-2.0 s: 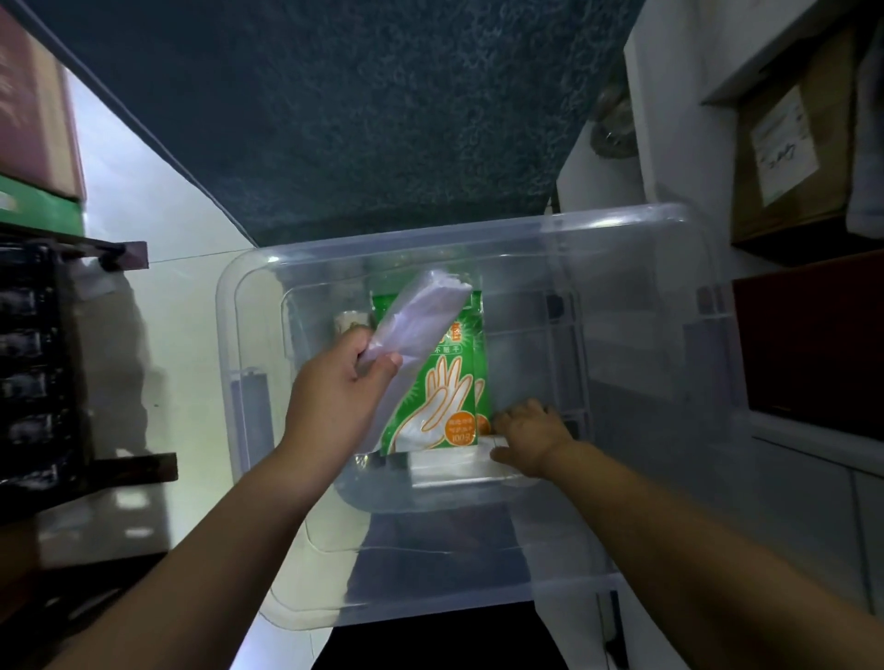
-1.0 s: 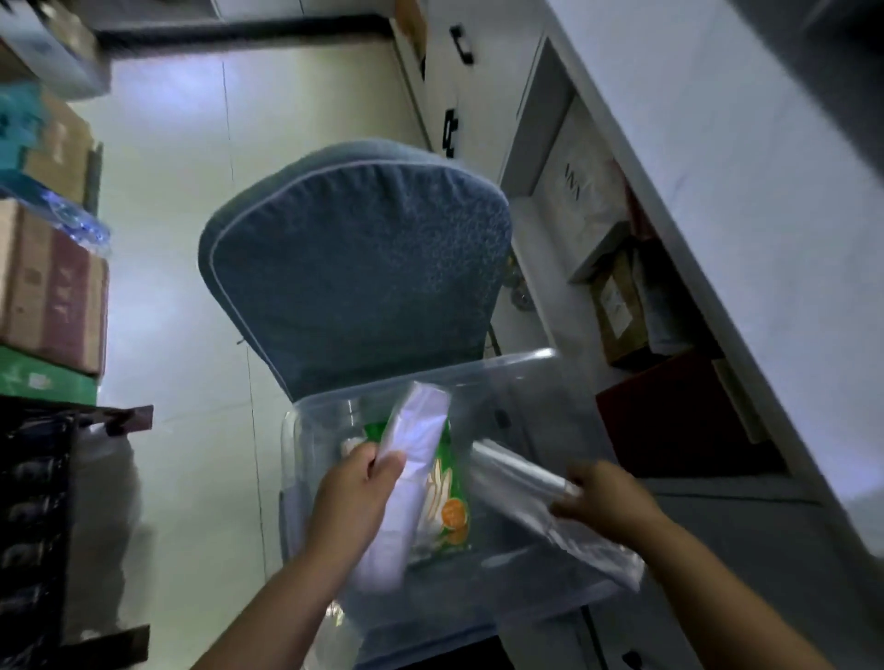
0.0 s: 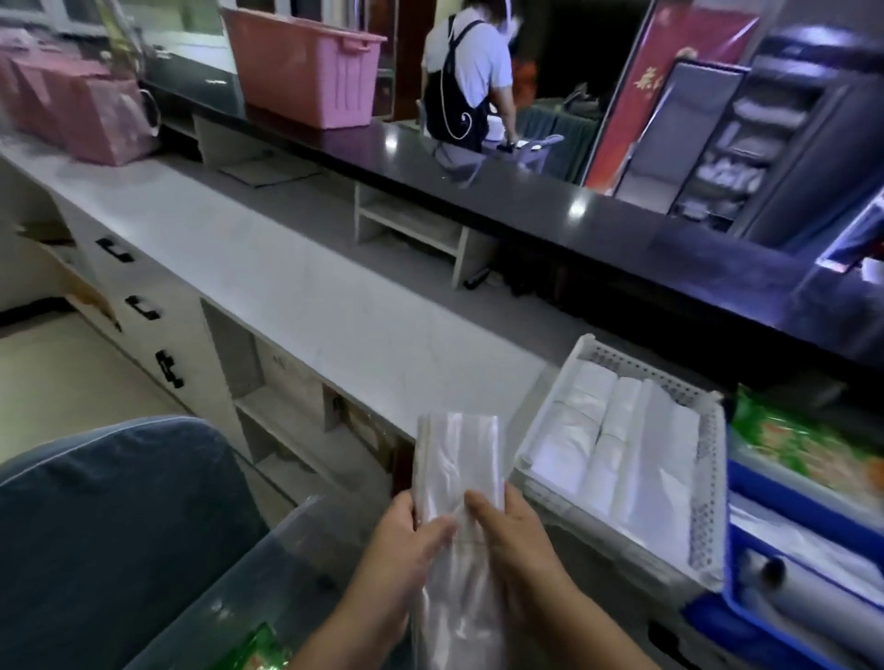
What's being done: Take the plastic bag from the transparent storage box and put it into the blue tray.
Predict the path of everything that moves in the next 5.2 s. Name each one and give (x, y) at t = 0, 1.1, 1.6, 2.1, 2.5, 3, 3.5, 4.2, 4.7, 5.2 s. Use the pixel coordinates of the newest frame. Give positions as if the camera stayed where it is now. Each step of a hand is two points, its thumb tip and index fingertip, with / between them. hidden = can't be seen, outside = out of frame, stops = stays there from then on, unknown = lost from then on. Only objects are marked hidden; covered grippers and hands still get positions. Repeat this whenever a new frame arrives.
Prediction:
folded bundle of clear plastic bags: (453, 539) outside outside outside (877, 482) (807, 534) (807, 534) (847, 523) (852, 523) (835, 508)
folded bundle of clear plastic bags: (460, 532) outside outside outside (883, 476) (810, 531) (809, 531) (847, 521) (852, 521) (835, 505)
loose stack of clear plastic bags: (808, 546) (808, 546) (808, 546) (831, 565) (874, 564) outside outside outside stops
left hand: (462, 519)/(451, 497) outside (816, 511)/(806, 505) (789, 557)/(782, 521) (824, 544)/(818, 537) (830, 544)/(822, 538) (832, 536)/(822, 537) (789, 529)/(798, 511) (773, 535)/(795, 521) (755, 515)/(764, 492)
right hand: (463, 494)/(462, 480) outside outside outside outside (838, 556)/(840, 540) (847, 549)/(826, 523) outside outside (868, 534)/(844, 517)

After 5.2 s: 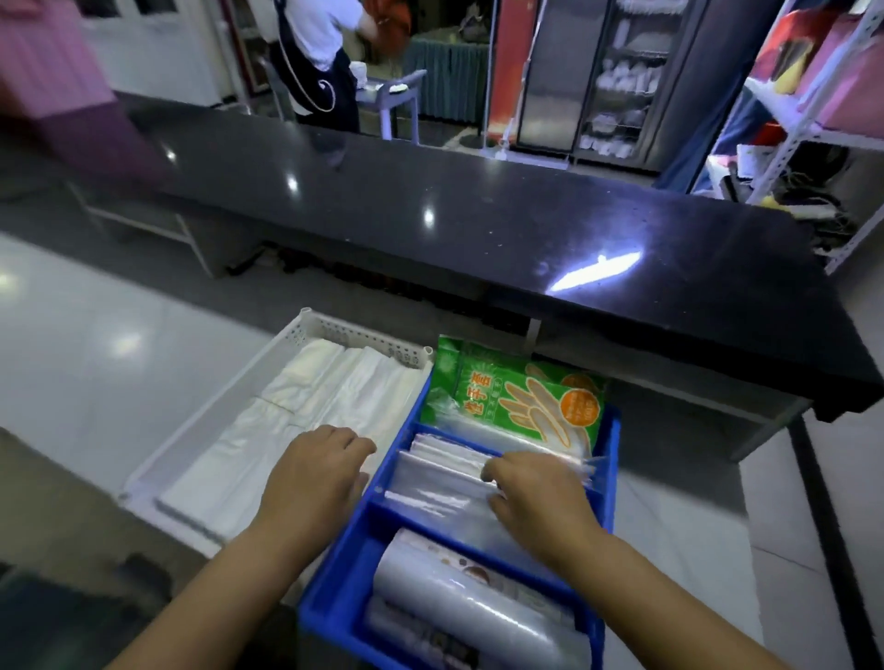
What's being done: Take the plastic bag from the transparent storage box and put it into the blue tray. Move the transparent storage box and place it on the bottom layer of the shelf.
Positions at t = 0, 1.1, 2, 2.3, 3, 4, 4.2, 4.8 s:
left hand: (355, 501)/(364, 472) outside outside outside outside outside outside outside
right hand: (489, 489)/(480, 472) outside outside outside outside unknown

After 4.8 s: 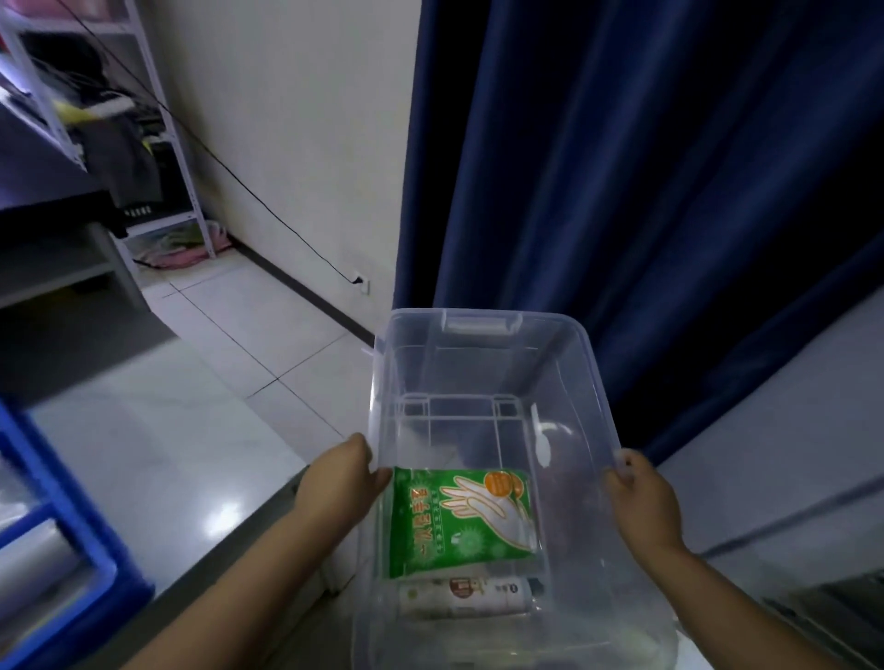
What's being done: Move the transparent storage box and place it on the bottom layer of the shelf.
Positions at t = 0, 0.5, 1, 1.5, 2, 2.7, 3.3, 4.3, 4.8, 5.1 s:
transparent storage box: (495, 495) (449, 349) (375, 289) (291, 222) (228, 196) (102, 153) outside outside outside outside
left hand: (388, 462)/(367, 461) (370, 344)/(354, 346) (304, 302)/(294, 306) (223, 232)/(215, 234) (163, 206)/(153, 210) (41, 168)/(32, 174) outside outside outside outside
right hand: (608, 472)/(605, 465) (515, 332)/(515, 326) (424, 264)/(422, 260) (338, 201)/(339, 199) (264, 177)/(265, 178) (136, 131)/(137, 131) outside outside outside outside

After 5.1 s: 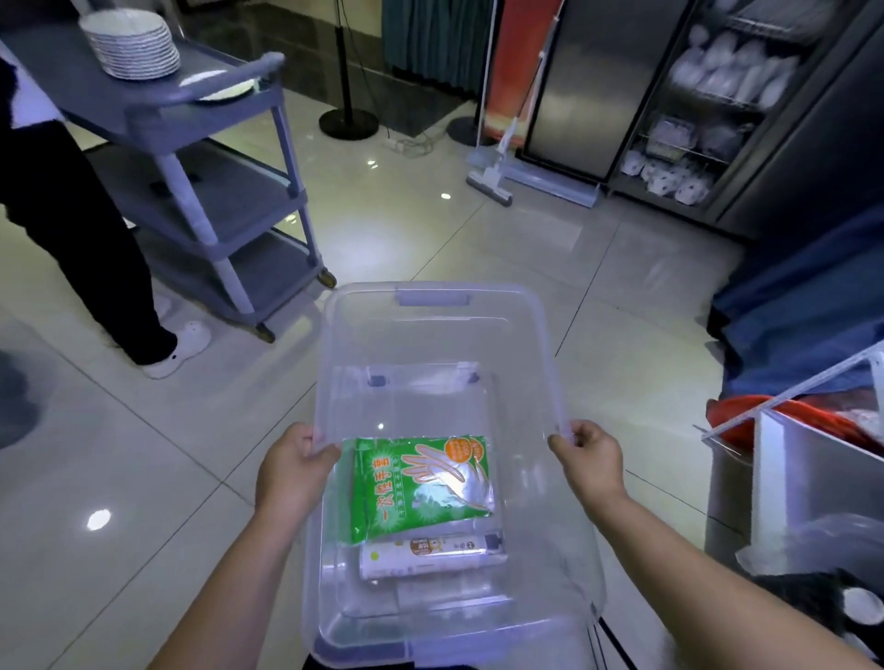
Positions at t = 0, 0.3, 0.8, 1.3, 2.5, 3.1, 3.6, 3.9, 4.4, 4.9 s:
transparent storage box: (442, 463) (483, 355) (560, 287) (664, 299) (653, 391) (656, 401) (671, 397) stops
transparent box lid: (818, 546) (818, 546) (818, 546) (818, 546) (818, 546) (818, 546) (818, 546) (818, 546) (825, 536) (800, 441)
left hand: (336, 446)/(324, 447) (398, 325)/(391, 322) (504, 243)/(497, 242) (612, 260)/(610, 254) (615, 367)/(610, 366) (618, 384)/(610, 382) (676, 373)/(678, 374) (714, 390)/(718, 392) (707, 387)/(711, 391) (750, 371)/(775, 375)
right hand: (553, 444)/(554, 440) (578, 354)/(579, 351) (643, 322)/(647, 319) (730, 343)/(737, 341) (696, 421)/(696, 425) (700, 435)/(706, 438) (755, 434)/(757, 433) (845, 485)/(855, 484) (869, 501)/(860, 495) (756, 408)/(765, 413)

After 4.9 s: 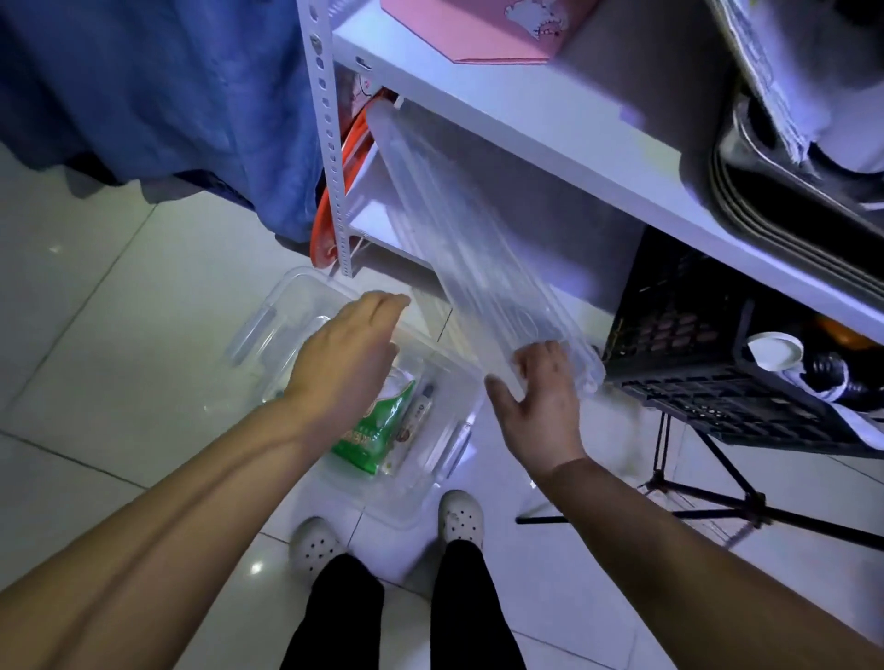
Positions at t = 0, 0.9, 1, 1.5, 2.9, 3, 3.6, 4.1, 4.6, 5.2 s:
transparent storage box: (362, 407) (362, 407) (362, 407) (362, 407) (362, 407) (362, 407) (362, 407) (362, 407) (368, 398) (444, 423)
transparent box lid: (477, 249) (336, 383) (333, 382) (346, 373) (367, 373) (375, 381) (388, 387) (387, 385) (375, 393) (433, 409)
left hand: (386, 345)/(403, 296) (295, 478)/(317, 472) (291, 484)/(310, 479) (306, 481)/(312, 478) (357, 449)/(360, 415) (328, 425)/(323, 396) (261, 356)/(255, 350) (256, 358)/(247, 360) (251, 386)/(239, 388) (271, 334)/(261, 339)
right hand: (494, 378)/(512, 371) (453, 459)/(459, 455) (478, 457)/(479, 463) (452, 459)/(465, 463) (465, 428)/(485, 418) (443, 421)/(460, 393) (376, 393)/(375, 369) (432, 397)/(449, 376) (460, 409)/(482, 410) (579, 454)/(587, 476)

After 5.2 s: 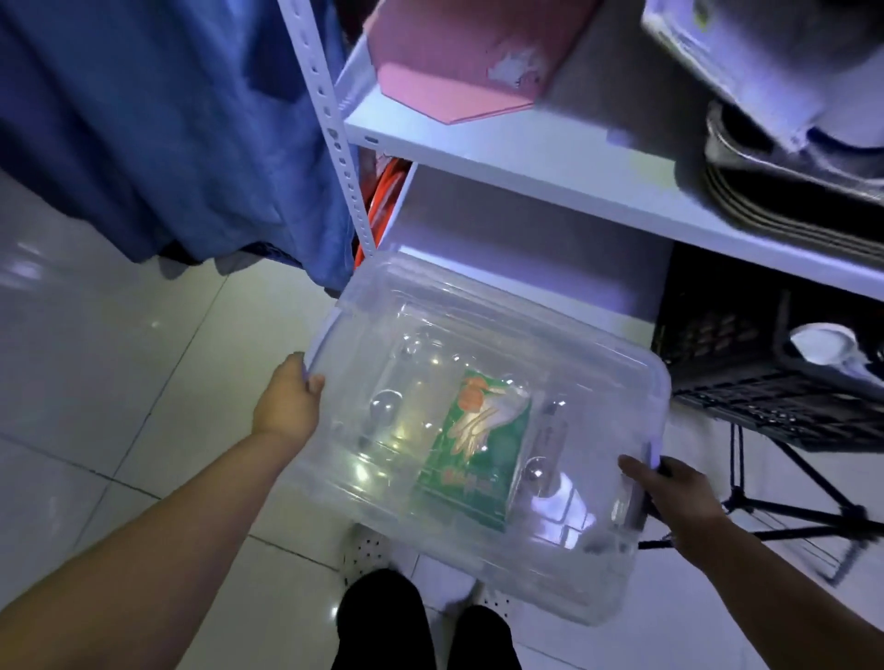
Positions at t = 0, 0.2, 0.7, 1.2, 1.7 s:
transparent storage box: (472, 439) (502, 402) (525, 354) (510, 319) (487, 259)
transparent box lid: (475, 431) (509, 392) (535, 344) (520, 309) (493, 249)
left hand: (316, 373)/(309, 378) (350, 302)/(344, 302) (409, 234)/(418, 194) (439, 332)/(427, 339) (403, 297)/(398, 294)
right hand: (618, 464)/(632, 486) (645, 464)/(661, 489) (632, 442)/(633, 466) (596, 396)/(587, 426) (495, 302)/(488, 316)

